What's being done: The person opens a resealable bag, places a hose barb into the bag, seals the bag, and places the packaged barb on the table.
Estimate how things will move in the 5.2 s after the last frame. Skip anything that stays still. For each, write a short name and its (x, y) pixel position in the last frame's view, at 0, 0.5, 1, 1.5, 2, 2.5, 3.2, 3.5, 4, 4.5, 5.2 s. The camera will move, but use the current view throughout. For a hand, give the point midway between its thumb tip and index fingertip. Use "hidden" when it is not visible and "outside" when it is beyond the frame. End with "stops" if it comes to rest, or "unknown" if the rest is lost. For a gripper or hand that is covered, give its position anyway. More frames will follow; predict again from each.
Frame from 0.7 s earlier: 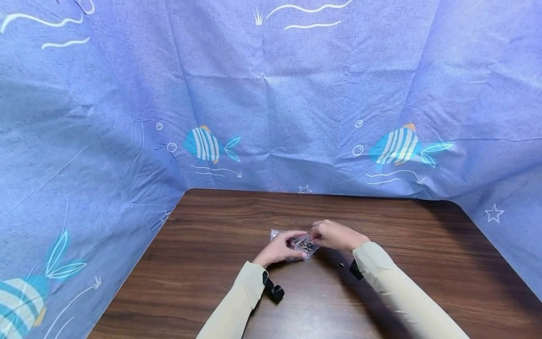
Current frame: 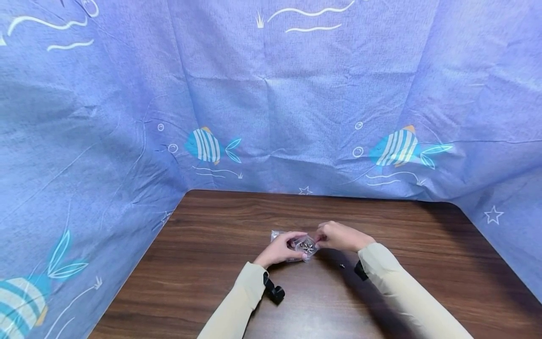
small metal hose barb: (342, 266) (342, 266) (342, 266) (341, 265) (341, 266) (340, 263) (338, 260) (332, 253) (326, 247) (318, 244) (311, 241)
right hand: (318, 248) (330, 256) (340, 265) (344, 270) (343, 270) (344, 269) (342, 264) (337, 258) (330, 249) (321, 246) (314, 246)

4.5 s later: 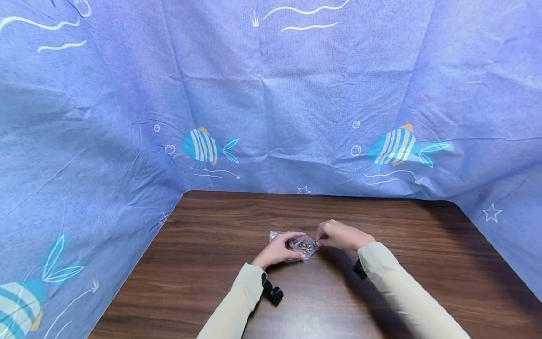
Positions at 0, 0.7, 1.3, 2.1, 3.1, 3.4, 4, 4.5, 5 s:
clear resealable plastic bag: (301, 247) (301, 246) (300, 246) (299, 250) (299, 252) (299, 251) (301, 254) (309, 241) (308, 237)
left hand: (306, 247) (306, 247) (306, 247) (304, 238) (304, 240) (303, 237) (298, 231) (297, 224) (295, 218)
right hand: (320, 246) (312, 246) (312, 245) (313, 254) (313, 263) (316, 261) (325, 241) (327, 225) (327, 219)

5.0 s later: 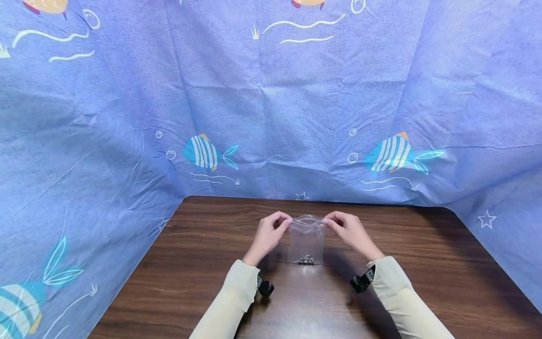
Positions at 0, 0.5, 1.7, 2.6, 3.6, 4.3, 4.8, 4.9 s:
left hand: (293, 222) (292, 223) (294, 225) (298, 226) (301, 226) stops
right hand: (324, 224) (323, 226) (317, 228) (314, 228) (311, 228) (310, 228) (313, 228) (314, 227)

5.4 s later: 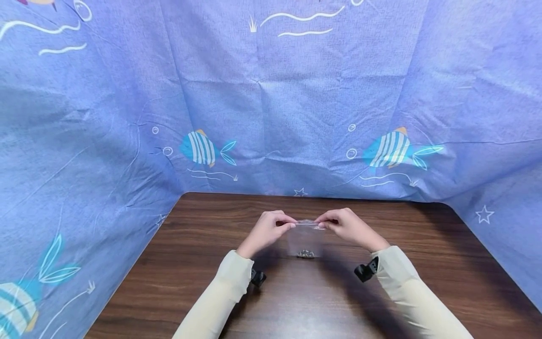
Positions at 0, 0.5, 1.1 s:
clear resealable plastic bag: (306, 239) (309, 261) (308, 254)
left hand: (296, 226) (297, 243) (294, 227)
right hand: (319, 227) (323, 243) (319, 229)

